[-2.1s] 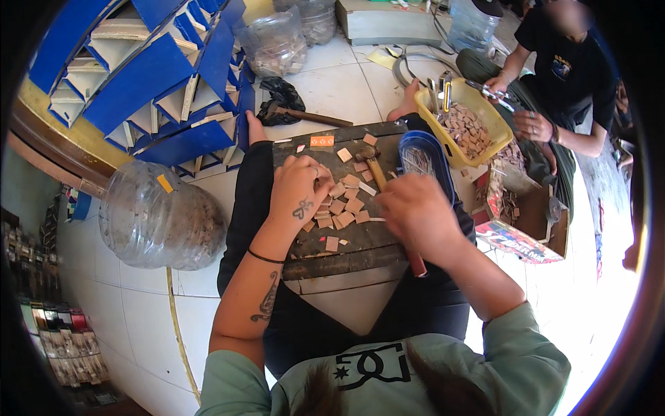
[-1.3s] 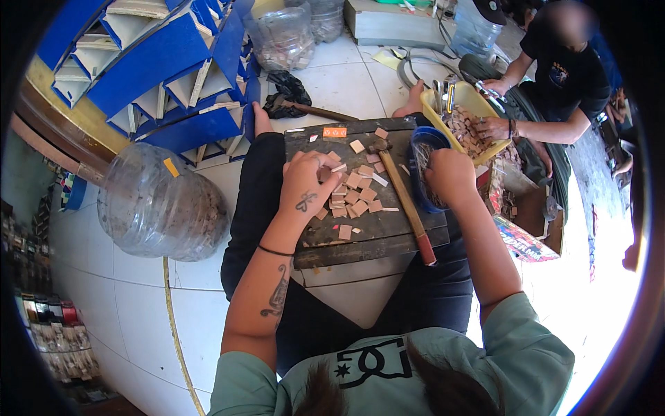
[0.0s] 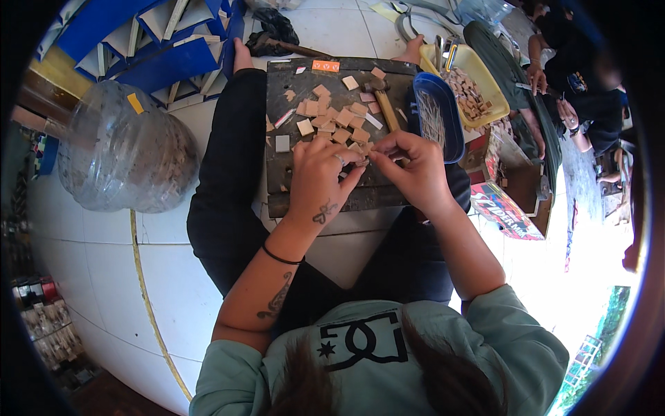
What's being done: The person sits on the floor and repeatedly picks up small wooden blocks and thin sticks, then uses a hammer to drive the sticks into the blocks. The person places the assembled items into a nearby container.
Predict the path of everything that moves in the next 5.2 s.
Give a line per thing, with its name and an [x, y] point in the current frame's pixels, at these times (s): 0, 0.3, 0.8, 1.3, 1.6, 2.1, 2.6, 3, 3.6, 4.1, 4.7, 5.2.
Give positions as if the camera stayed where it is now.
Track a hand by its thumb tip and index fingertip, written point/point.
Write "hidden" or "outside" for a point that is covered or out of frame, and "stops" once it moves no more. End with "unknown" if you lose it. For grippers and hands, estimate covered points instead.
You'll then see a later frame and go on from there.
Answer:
wooden-handled hammer: [394, 127] [394, 127] [394, 127] [402, 143] [418, 141] [417, 188] [421, 190] [423, 191] [438, 176] [414, 175] [404, 150] [404, 150]
small square wooden block: [359, 159] [360, 159] [362, 159] [364, 155] [365, 154] [365, 154] [365, 152] [365, 155] [366, 155] [369, 208] [374, 204] [378, 195]
thin pale stick: [369, 152] [369, 152] [368, 153] hidden hidden hidden hidden hidden hidden [386, 165] [385, 188] [388, 181]
left hand: [360, 168]/[359, 163] [361, 168]/[359, 162] [361, 164]/[359, 161] [365, 160]/[362, 159] [364, 159]/[361, 160] [365, 158]/[361, 161] [363, 158]/[360, 158] [365, 159]/[362, 159] [366, 159]/[363, 158] [371, 186]/[387, 196] [378, 191]/[383, 220] [377, 184]/[383, 214]
right hand: [376, 154]/[377, 152] [374, 157]/[377, 152] [370, 159]/[374, 154] [406, 189]/[417, 153] [430, 191]/[421, 168] [458, 248]/[453, 205] [462, 251]/[456, 210] [468, 252]/[461, 209] [464, 243]/[461, 203] [417, 202]/[424, 170] [390, 179]/[387, 185] [393, 163]/[391, 180]

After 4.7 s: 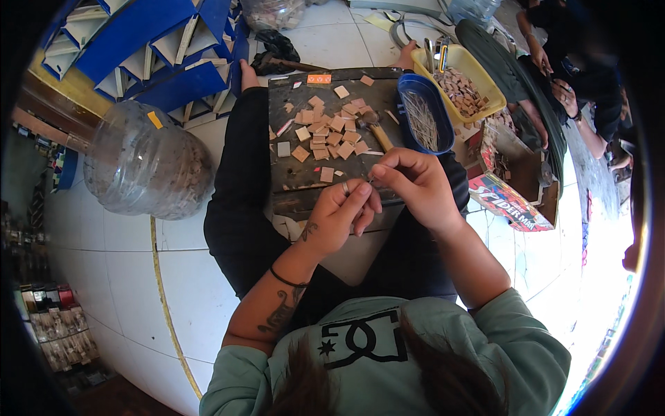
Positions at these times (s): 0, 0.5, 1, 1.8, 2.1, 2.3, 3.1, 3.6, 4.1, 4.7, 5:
wooden-handled hammer: [387, 145] [387, 145] [387, 145] [400, 163] [415, 153] [420, 158] [414, 166] [414, 165] [405, 171] [402, 149] [388, 146]
small square wooden block: [364, 194] [368, 187] [356, 162] [355, 157] [356, 156] [356, 156] [357, 155] [356, 156] [356, 156] [356, 157] [368, 184]
thin pale stick: [372, 179] [376, 174] [361, 153] hidden hidden hidden hidden hidden hidden hidden [374, 185]
left hand: [365, 182]/[374, 210] [366, 177]/[375, 205] [352, 170]/[355, 160] [355, 160]/[352, 162] [355, 159]/[351, 161] [355, 158]/[351, 160] [355, 161]/[351, 162] [353, 159]/[350, 161] [354, 161]/[351, 163] [354, 161]/[349, 163] [365, 178]/[364, 174]
right hand: [375, 170]/[374, 177] [378, 157]/[379, 173] [367, 147]/[371, 144] [414, 193]/[417, 167] [437, 203]/[428, 172] [446, 210]/[442, 168] [441, 219]/[434, 177] [440, 221]/[434, 178] [445, 219]/[435, 176] [419, 194]/[416, 150] [388, 187]/[393, 152]

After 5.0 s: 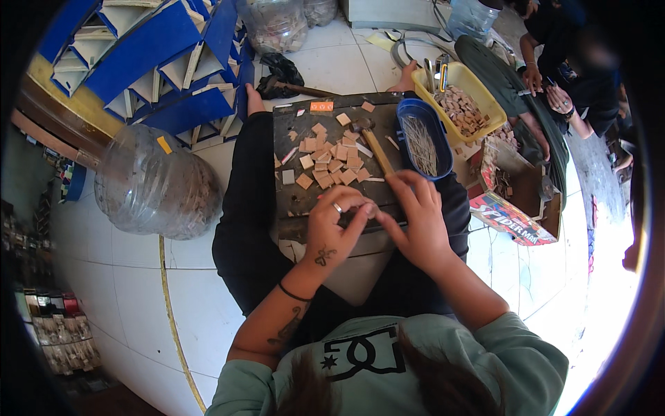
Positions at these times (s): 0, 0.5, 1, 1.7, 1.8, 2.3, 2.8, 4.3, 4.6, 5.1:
wooden-handled hammer: [388, 172] [376, 159] stops
small square wooden block: hidden [313, 145] [322, 157] [362, 196] [362, 197] [357, 190] [363, 194] [365, 190] stops
thin pale stick: hidden hidden hidden [410, 133] [396, 140] [375, 178] [375, 180] [367, 183] stops
left hand: [366, 205]/[365, 200] [321, 157]/[315, 144] [332, 157]/[331, 149] [359, 200]/[359, 193] [360, 201]/[360, 194] [354, 195]/[357, 185] [361, 198]/[360, 188] stops
right hand: [388, 211]/[393, 178] [472, 108]/[481, 96] [412, 131]/[413, 128] [413, 145]/[408, 141] [402, 160]/[399, 153] [380, 175]/[382, 173] [379, 178]/[383, 175] [371, 185]/[374, 180] stops

